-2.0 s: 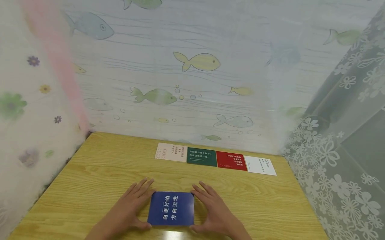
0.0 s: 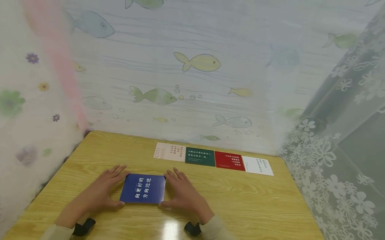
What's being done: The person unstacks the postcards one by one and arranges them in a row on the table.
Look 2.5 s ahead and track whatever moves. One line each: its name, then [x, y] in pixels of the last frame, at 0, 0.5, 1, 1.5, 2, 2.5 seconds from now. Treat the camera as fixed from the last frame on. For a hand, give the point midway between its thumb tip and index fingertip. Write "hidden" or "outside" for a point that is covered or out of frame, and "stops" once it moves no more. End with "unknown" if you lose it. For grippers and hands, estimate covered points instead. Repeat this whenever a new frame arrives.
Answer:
blue postcard with white text: [143, 189] [139, 179] [137, 174] [135, 164] [136, 156] [137, 150]
left hand: [127, 188] [123, 179] [121, 173] [120, 163] [121, 154] [122, 149]
right hand: [161, 188] [155, 180] [153, 174] [150, 165] [150, 156] [150, 151]

